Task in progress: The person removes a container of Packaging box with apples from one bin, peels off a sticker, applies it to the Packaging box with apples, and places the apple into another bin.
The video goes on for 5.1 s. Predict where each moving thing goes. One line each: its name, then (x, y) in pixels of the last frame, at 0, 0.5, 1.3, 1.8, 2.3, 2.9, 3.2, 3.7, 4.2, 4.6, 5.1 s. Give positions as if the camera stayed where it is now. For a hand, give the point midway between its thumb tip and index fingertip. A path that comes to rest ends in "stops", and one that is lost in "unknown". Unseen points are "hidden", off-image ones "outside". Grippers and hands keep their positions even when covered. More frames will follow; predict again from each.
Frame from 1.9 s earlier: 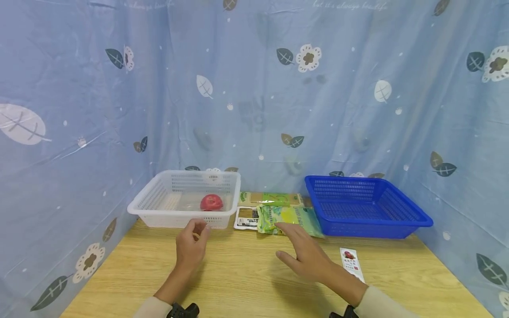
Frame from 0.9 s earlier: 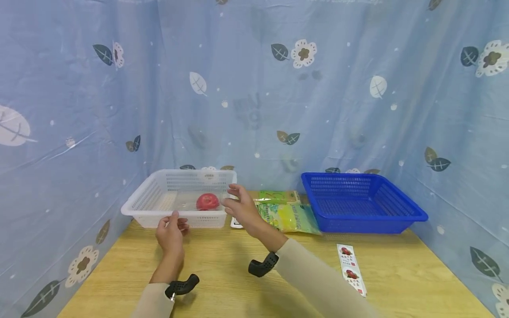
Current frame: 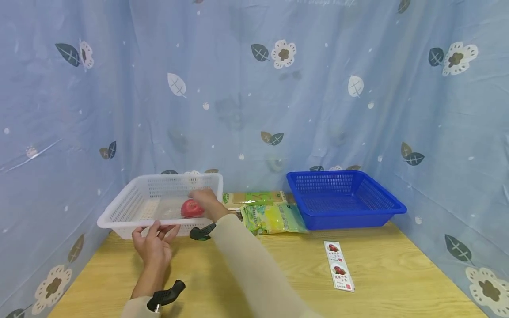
clear plastic box with red apple: (188, 208) (186, 206) (182, 203) (180, 196) (186, 190) (194, 191) (198, 194) (213, 204) (223, 213) (231, 220) (240, 226)

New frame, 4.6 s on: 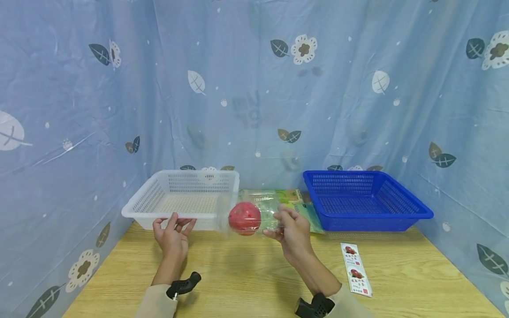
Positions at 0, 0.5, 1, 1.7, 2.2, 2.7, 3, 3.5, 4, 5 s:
clear plastic box with red apple: (246, 216) (255, 223) (263, 228) (270, 240) (274, 248) (275, 254) (273, 257) stops
left hand: (170, 216) (170, 215) (170, 216) (170, 216) (170, 215) (170, 214) (170, 215) (173, 217) (211, 233) (242, 250)
right hand: (279, 211) (287, 218) (297, 222) (305, 236) (309, 245) (308, 253) (307, 257) (306, 261) (314, 257) (351, 254)

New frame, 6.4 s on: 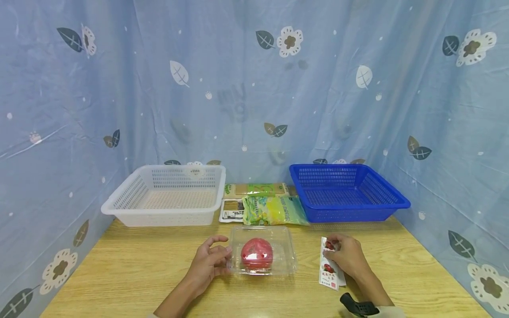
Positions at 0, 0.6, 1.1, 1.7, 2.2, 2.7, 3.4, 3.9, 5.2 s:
white sticker backing strip: (328, 263) (323, 273) (320, 286) (320, 282) stops
fruit label sticker: (328, 247) (319, 257) (316, 270) (314, 267) stops
right hand: (329, 248) (320, 252) (313, 259) stops

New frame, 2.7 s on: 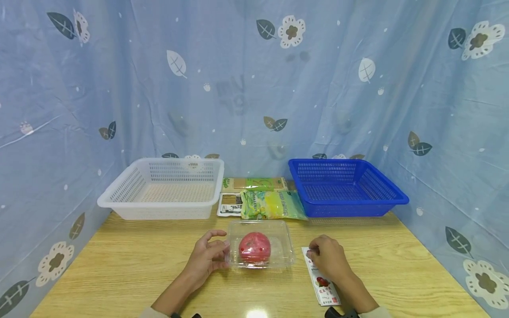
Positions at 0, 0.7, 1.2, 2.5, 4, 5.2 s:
white sticker backing strip: (319, 277) (319, 277) (318, 277) (318, 278) (308, 288) (271, 300)
fruit label sticker: (311, 261) (311, 262) (310, 261) (310, 261) (305, 274) (268, 290)
left hand: (227, 239) (228, 239) (228, 239) (228, 239) (223, 246) (261, 282)
right hand: (310, 254) (310, 255) (310, 253) (310, 253) (304, 262) (266, 275)

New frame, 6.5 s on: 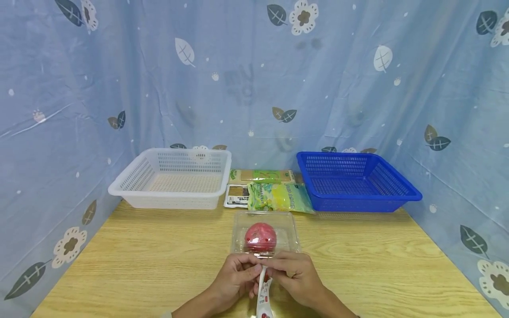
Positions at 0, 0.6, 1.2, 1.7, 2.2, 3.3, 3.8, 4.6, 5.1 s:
white sticker backing strip: (264, 299) (267, 298) (266, 291) (271, 293) (269, 287) (221, 251) (221, 250) (224, 255) (224, 255)
fruit label sticker: (265, 284) (268, 286) (272, 274) (273, 279) (275, 273) (272, 236) (265, 231) stops
left hand: (264, 273) (263, 272) (266, 276) (266, 276) (259, 274) (213, 236) (212, 235) (257, 222) (259, 225)
right hand: (266, 270) (270, 275) (277, 269) (274, 268) (280, 262) (278, 225) (271, 218) (267, 213) (267, 216)

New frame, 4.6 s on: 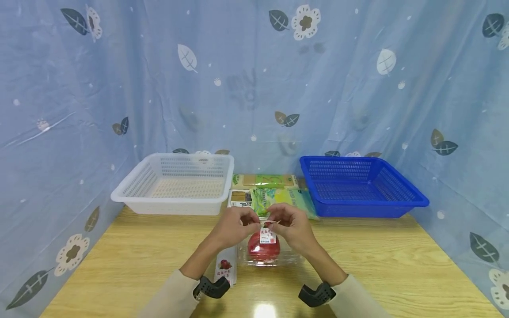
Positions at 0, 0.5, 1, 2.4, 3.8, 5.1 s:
left hand: (260, 228) (262, 231) (262, 232) (263, 232) (245, 215) (243, 229)
right hand: (270, 220) (270, 222) (269, 225) (272, 222) (295, 206) (389, 197)

